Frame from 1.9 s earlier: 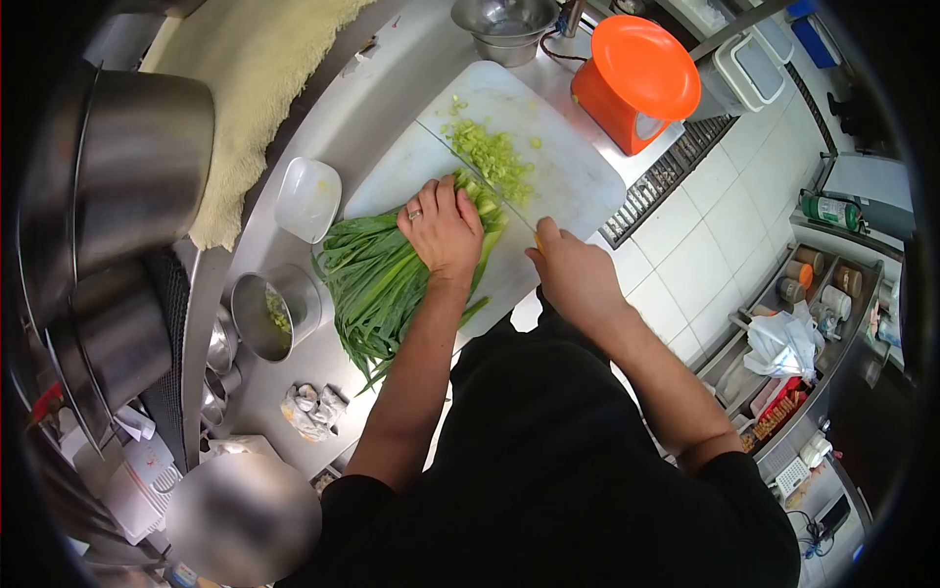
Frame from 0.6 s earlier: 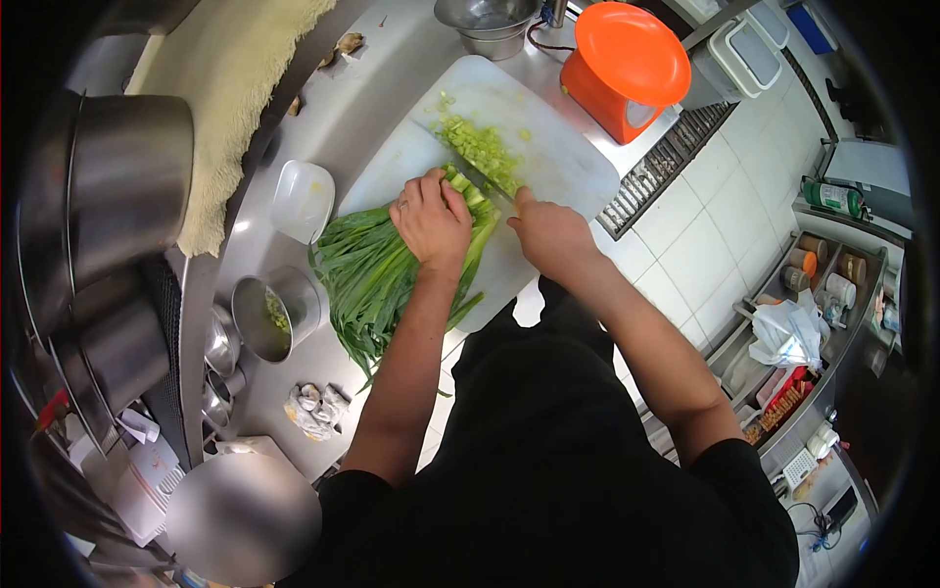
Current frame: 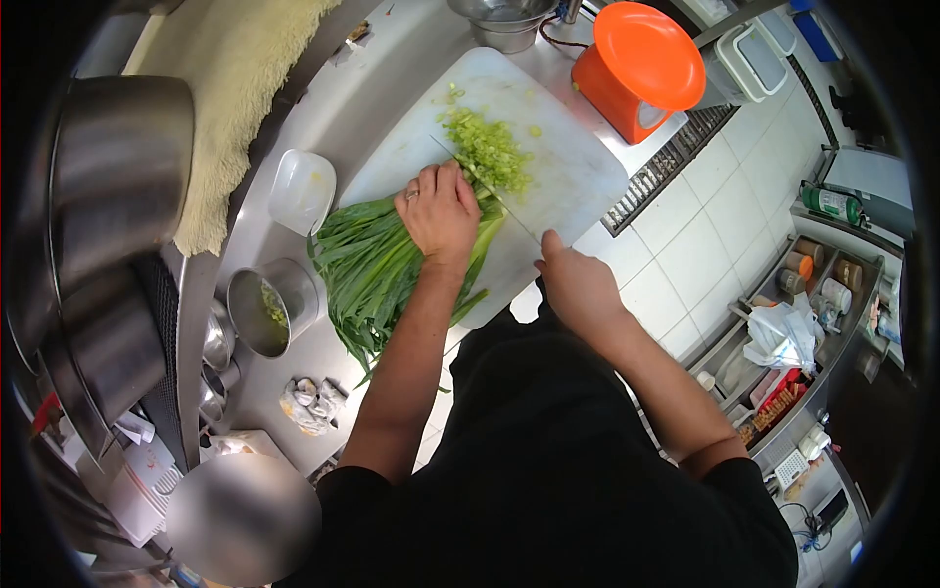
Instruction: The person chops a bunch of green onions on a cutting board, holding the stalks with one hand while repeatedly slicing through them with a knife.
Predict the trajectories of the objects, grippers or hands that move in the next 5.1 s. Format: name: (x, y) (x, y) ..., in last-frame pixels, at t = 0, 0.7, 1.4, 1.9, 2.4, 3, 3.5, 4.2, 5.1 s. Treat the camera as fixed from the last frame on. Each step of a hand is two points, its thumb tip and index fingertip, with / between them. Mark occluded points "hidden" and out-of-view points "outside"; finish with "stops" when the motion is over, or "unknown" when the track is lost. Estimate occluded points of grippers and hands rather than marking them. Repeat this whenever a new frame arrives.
chef's knife with orange handle: (504, 207) (505, 212) (477, 178) (498, 197) (495, 195) (502, 211) (488, 193) (501, 212) (479, 182)
right hand: (543, 266)/(555, 257) (550, 279)/(565, 270) (518, 228)/(527, 215) (548, 256)/(558, 245) (541, 252)/(550, 242) (549, 276)/(563, 266) (533, 249)/(538, 241) (552, 278)/(563, 270) (527, 239)/(537, 227)

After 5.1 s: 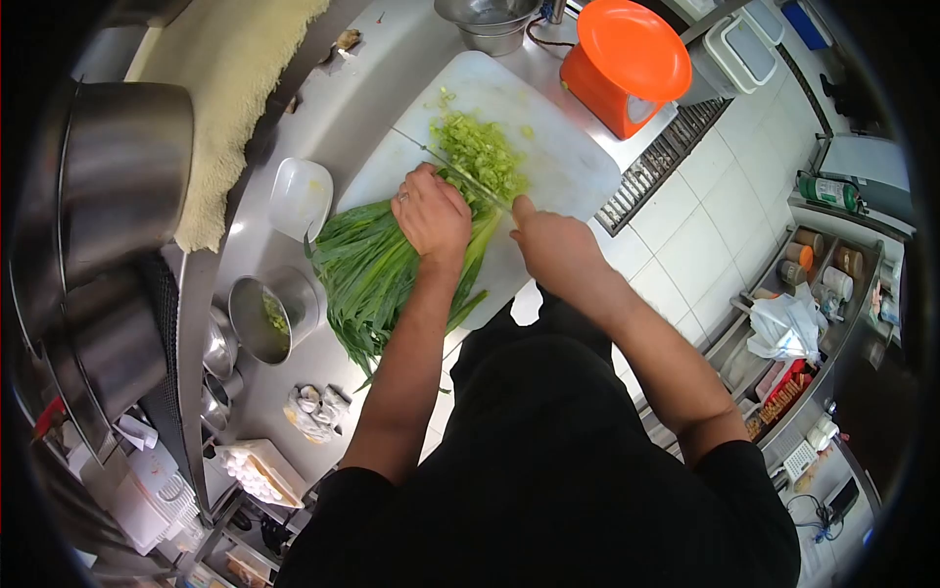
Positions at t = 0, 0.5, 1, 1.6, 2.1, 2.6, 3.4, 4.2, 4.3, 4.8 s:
chef's knife with orange handle: (472, 182) (485, 203) (476, 195) (465, 188) (484, 208) (464, 189) (463, 185) (454, 177) (453, 177) (465, 207)
bunch of green onions: (385, 262) (384, 260) (386, 262) (384, 261) (384, 261) (384, 259) (406, 267) (384, 287) stops
left hand: (441, 179)/(434, 170) (444, 181)/(439, 173) (438, 181)/(434, 174) (441, 180)/(435, 174) (437, 181)/(431, 172) (438, 181)/(433, 174) (428, 165)/(405, 146) (448, 200)/(426, 196) (447, 203)/(426, 194) (441, 204)/(427, 189)
right hand: (521, 236)/(530, 224) (534, 264)/(540, 252) (530, 252)/(539, 240) (524, 241)/(520, 226) (539, 270)/(547, 258) (521, 243)/(518, 229) (491, 245)/(505, 216) (478, 247)/(493, 212) (479, 244)/(493, 211) (514, 265)/(529, 251)

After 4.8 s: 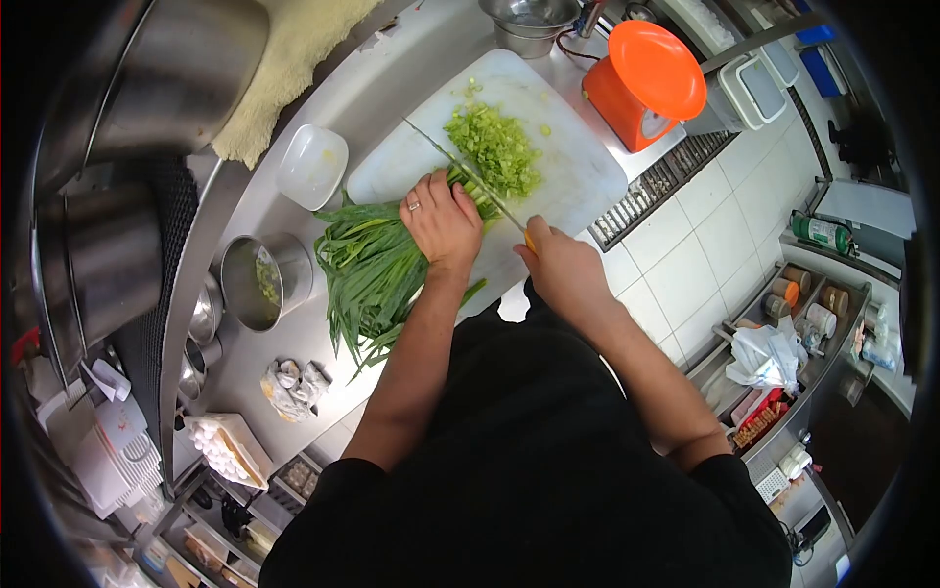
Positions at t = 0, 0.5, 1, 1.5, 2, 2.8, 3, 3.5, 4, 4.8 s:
chef's knife with orange handle: (482, 190) (507, 219) (480, 188) (490, 187) (499, 216) (497, 213) (503, 224) (468, 177) (502, 229) (478, 187)
right hand: (523, 251)/(538, 240) (549, 289)/(564, 279) (517, 246)/(528, 239) (534, 247)/(548, 236) (548, 281)/(554, 273) (549, 281)/(556, 274) (554, 293)/(559, 286) (509, 225)/(513, 213) (556, 299)/(559, 289) (526, 250)/(535, 236)

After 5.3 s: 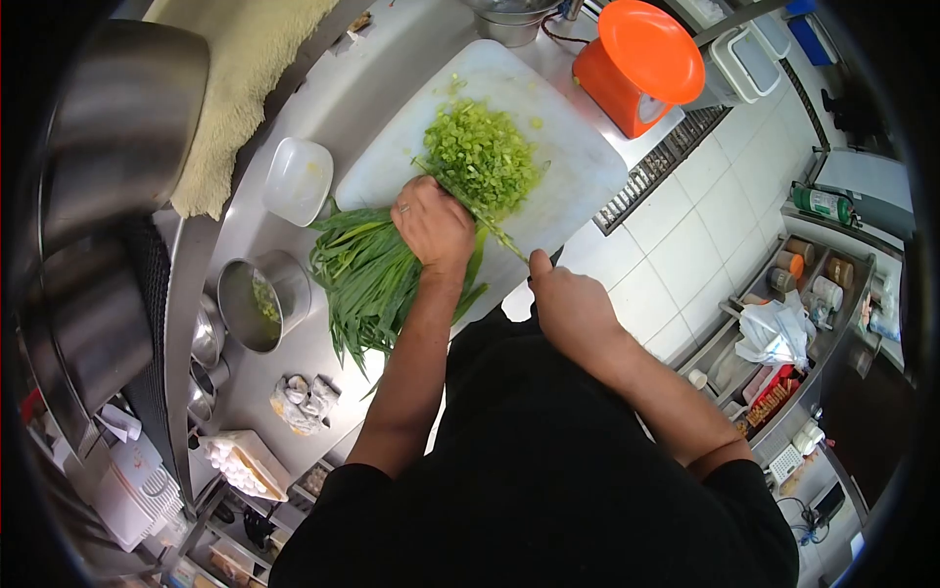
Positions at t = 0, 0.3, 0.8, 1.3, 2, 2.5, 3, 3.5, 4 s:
chef's knife with orange handle: (488, 223) (451, 184) (473, 185) (463, 167) (458, 164) (466, 177) (495, 217) (463, 177) (487, 211)
left hand: (441, 194)/(433, 181) (441, 194)/(433, 181) (451, 186)/(444, 175) (447, 168)/(429, 153) (460, 196)/(423, 179) (447, 201)/(429, 180) (446, 198)/(431, 182) stops
right hand: (550, 289)/(547, 280) (504, 236)/(501, 222) (511, 240)/(526, 214) (497, 235)/(516, 208) (489, 235)/(506, 205) (495, 235)/(509, 212) (540, 283)/(558, 272) (502, 231)/(516, 218) (537, 280)/(552, 271)

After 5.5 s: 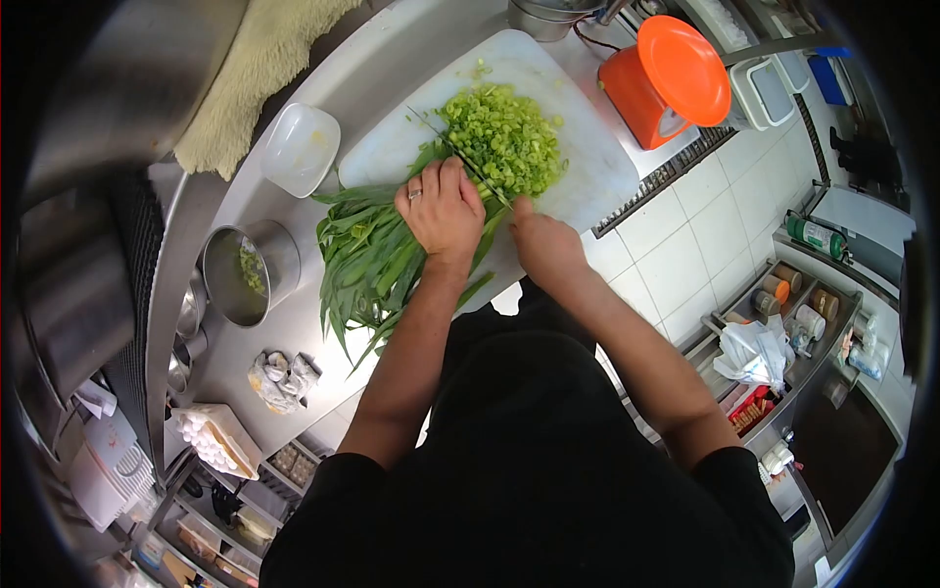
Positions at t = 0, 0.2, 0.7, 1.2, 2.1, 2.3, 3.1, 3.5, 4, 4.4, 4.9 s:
chef's knife with orange handle: (474, 171) (472, 163) (502, 209) (469, 165) (481, 189) (474, 177) (479, 184) (466, 171) (483, 186) (486, 222) (499, 226)
bunch of green onions: (392, 243) (392, 244) (393, 245) (390, 245) (390, 242) (391, 246) (408, 249) (394, 262) stops
left hand: (459, 175)/(456, 162) (459, 176)/(456, 163) (460, 179)/(453, 164) (460, 179)/(455, 165) (459, 177)/(455, 166) (458, 178)/(453, 165) (454, 161)/(426, 159) (467, 194)/(443, 180) (455, 197)/(444, 179) (456, 194)/(441, 174) (458, 194)/(450, 174)
right hand: (516, 232)/(527, 221) (511, 216)/(524, 203) (545, 283)/(562, 272) (508, 228)/(519, 217) (519, 250)/(529, 241) (513, 236)/(524, 222) (502, 254)/(522, 226) (493, 244)/(511, 218) (512, 256)/(533, 240) (526, 289)/(542, 282) (538, 302)/(552, 295)

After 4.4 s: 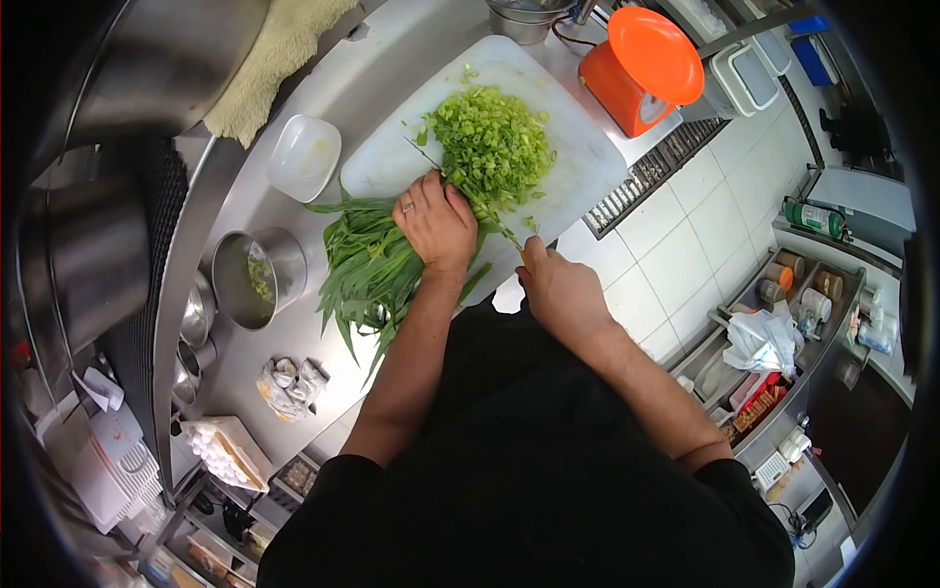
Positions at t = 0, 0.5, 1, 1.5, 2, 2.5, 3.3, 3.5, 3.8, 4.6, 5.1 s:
chef's knife with orange handle: (480, 210) (493, 213) (465, 179) (474, 187) (486, 198) (474, 184) (485, 207) (461, 176) (478, 186) (470, 186) (493, 224)
right hand: (523, 272)/(538, 264) (536, 284)/(549, 276) (500, 230)/(511, 221) (516, 240)/(527, 230) (529, 259)/(543, 246) (517, 235)/(528, 224) (517, 263)/(528, 253) (500, 224)/(507, 214) (523, 243)/(532, 229) (507, 232)/(519, 219) (541, 290)/(541, 277)

